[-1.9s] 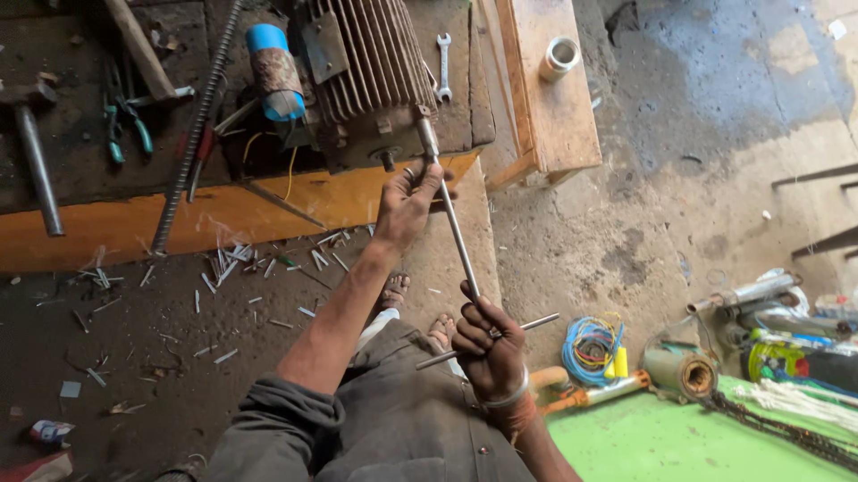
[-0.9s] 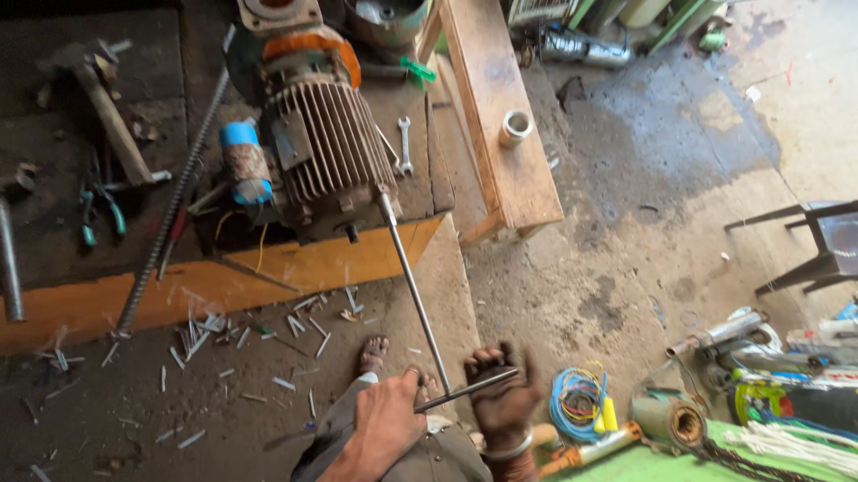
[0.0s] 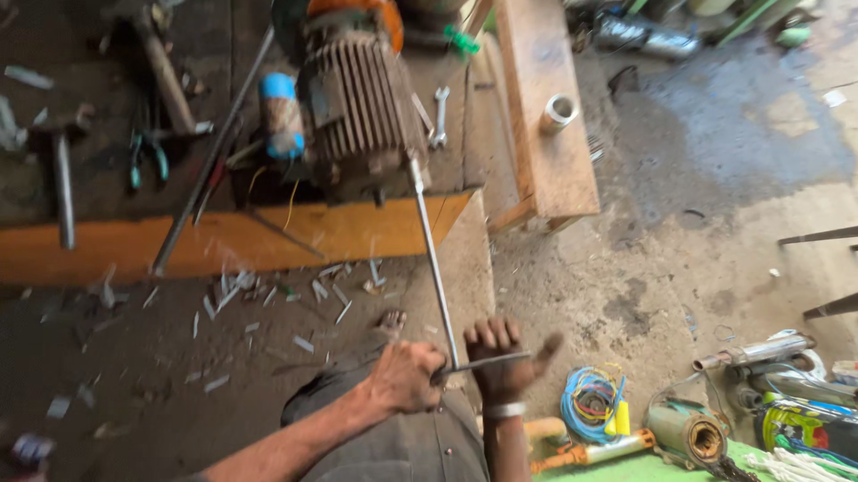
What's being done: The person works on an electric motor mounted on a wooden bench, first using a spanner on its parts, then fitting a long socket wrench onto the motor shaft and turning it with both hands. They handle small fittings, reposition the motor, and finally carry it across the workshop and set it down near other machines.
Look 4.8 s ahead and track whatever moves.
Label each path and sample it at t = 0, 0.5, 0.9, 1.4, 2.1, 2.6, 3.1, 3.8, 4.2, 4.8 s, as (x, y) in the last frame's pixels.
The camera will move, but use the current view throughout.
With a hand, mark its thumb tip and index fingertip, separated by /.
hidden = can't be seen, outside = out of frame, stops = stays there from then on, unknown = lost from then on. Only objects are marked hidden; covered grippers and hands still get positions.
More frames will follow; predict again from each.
long steel T-handle socket wrench: (433, 264) (432, 258) (433, 257) (438, 268) (457, 275) (460, 283) (468, 292) (456, 277) (463, 267) (438, 304)
left hand: (438, 382)/(432, 376) (438, 376)/(433, 369) (437, 380)/(434, 374) (449, 394)/(442, 384) (471, 402)/(470, 393) (462, 423)/(458, 414) (478, 431)/(472, 422) (544, 384)/(550, 358) (475, 330)/(491, 309) (445, 307)/(456, 304)
right hand: (559, 333)/(516, 342) (583, 344)/(532, 317) (608, 348)/(554, 318) (596, 372)/(596, 342) (483, 394)/(530, 389) (483, 393)/(528, 405) (506, 410)/(522, 414) (469, 417)/(465, 426) (483, 372)/(479, 354) (476, 374)/(461, 366)

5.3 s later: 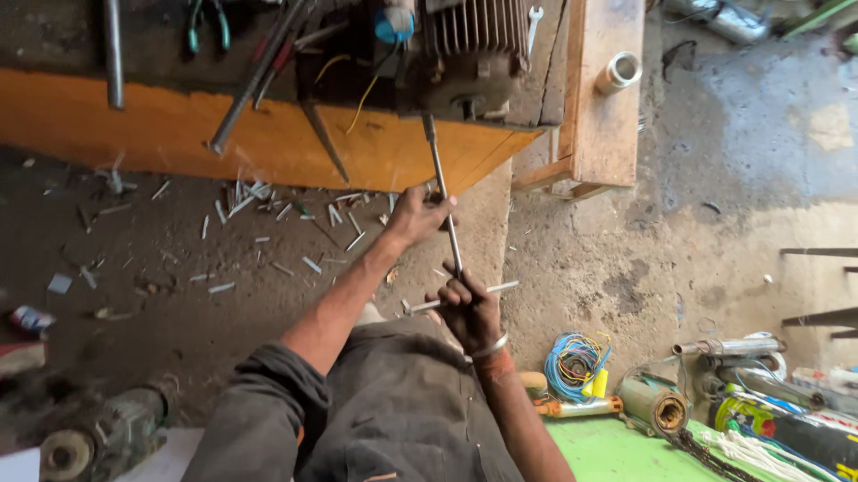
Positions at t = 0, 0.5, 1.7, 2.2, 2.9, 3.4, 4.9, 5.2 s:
long steel T-handle socket wrench: (446, 209) (438, 212) (431, 223) (437, 219) (443, 223) (444, 218) (481, 209) (481, 202)
left hand: (455, 200)/(454, 190) (426, 329)/(425, 303) (427, 317)/(422, 314) (484, 311)/(473, 294) (450, 242)/(466, 238) (463, 227)/(461, 249) (493, 193)/(476, 174) (463, 312)/(461, 280)
right hand: (468, 271)/(444, 264) (452, 269)/(433, 288) (480, 271)/(486, 287) (398, 336)/(407, 334) (474, 322)/(469, 305) (452, 328)/(469, 307) (496, 264)/(473, 267) (507, 260)/(487, 256)

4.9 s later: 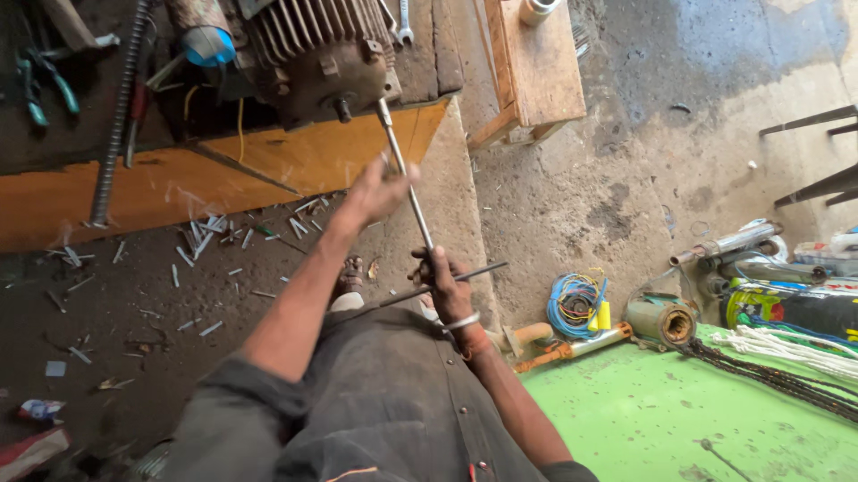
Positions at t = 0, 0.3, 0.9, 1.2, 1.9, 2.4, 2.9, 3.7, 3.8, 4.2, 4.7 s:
long steel T-handle socket wrench: (412, 195) (411, 188) (424, 201) (427, 208) (427, 209) (424, 203) (428, 197) stops
left hand: (417, 177)/(400, 160) (423, 303)/(415, 270) (457, 304)/(434, 295) (455, 309)/(446, 301) (489, 285)/(493, 275) (454, 216)/(454, 231) (452, 210)/(444, 222) (453, 206)/(441, 224) (452, 207)/(442, 224) (465, 205)/(452, 223) (456, 207)/(453, 221)
right hand: (442, 247)/(422, 256) (452, 240)/(432, 241) (538, 230)/(529, 263) (541, 241)/(532, 276) (472, 284)/(470, 287) (447, 305)/(447, 303) (459, 306)/(462, 273) (473, 299)/(462, 304) (486, 299)/(474, 300) (436, 338)/(427, 306) (426, 334)/(422, 314)

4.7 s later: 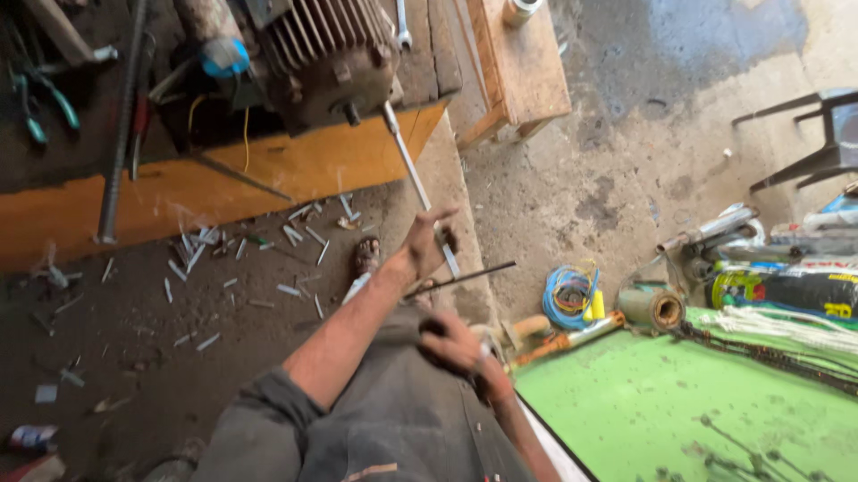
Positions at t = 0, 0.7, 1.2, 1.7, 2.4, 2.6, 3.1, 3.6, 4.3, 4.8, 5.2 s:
long steel T-handle socket wrench: (421, 193) (418, 192) (412, 197) (409, 195) (417, 197) (421, 199) (426, 197) (450, 223) (443, 268) (444, 196) (438, 187)
left hand: (455, 202)/(452, 216) (448, 203)/(447, 214) (442, 208)/(435, 222) (442, 207)/(438, 220) (452, 202)/(444, 215) (459, 200)/(450, 212) (461, 197)/(454, 209) (450, 209)/(457, 214) (358, 162)/(381, 161) (357, 169)/(376, 175) (398, 109)/(414, 116)
right hand: (431, 327)/(426, 308) (446, 322)/(438, 293) (444, 305)/(433, 306) (451, 301)/(446, 288) (449, 307)/(446, 304) (463, 311)/(461, 305) (480, 286)/(478, 272) (454, 306)/(442, 292) (510, 334)/(484, 336) (520, 274)/(488, 292) (520, 244)/(464, 276)

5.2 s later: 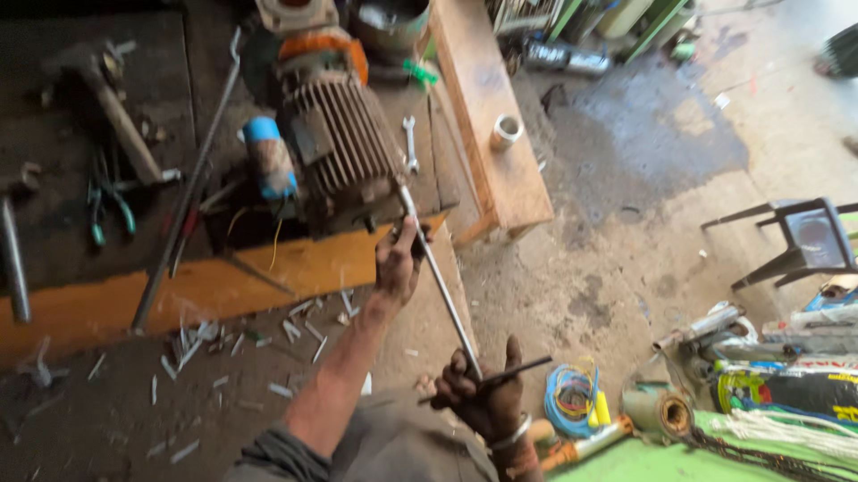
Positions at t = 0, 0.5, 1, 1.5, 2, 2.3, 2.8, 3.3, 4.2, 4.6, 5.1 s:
left hand: (407, 220)/(419, 226) (413, 215)/(417, 213) (406, 221)/(413, 218) (418, 221)/(422, 221) (458, 264)/(452, 294) (464, 264)/(447, 291) (459, 259)/(442, 283) (463, 261)/(445, 287) (455, 260)/(443, 282) stops
right hand: (518, 341)/(467, 371) (488, 340)/(460, 326) (484, 345)/(460, 336) (455, 356)/(453, 341) (503, 380)/(529, 328) (492, 429)/(475, 389) (467, 447)/(464, 389) (531, 414)/(525, 409) (499, 389)/(459, 379) (444, 441)/(440, 399) (468, 463)/(446, 405)

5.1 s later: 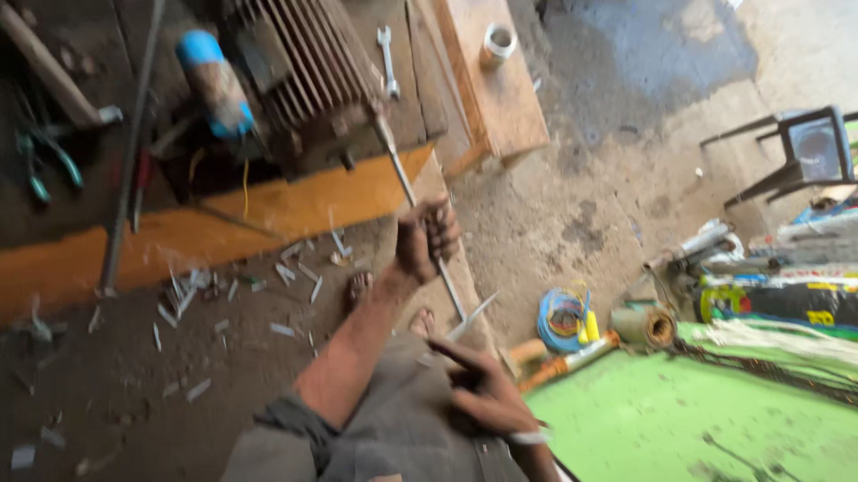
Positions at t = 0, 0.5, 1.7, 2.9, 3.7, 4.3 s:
long steel T-handle socket wrench: (420, 221) (423, 219) (431, 223) (427, 220) (424, 221) (476, 294)
left hand: (440, 196)/(430, 220) (439, 193)/(431, 214) (420, 204)/(441, 200) (444, 206)/(459, 209) (436, 206)/(443, 216) (403, 173)/(421, 171)
right hand: (466, 388)/(442, 337) (471, 331)/(473, 308) (483, 337)/(486, 326) (504, 350)/(501, 342) (494, 304)/(455, 305) (523, 380)/(514, 379)

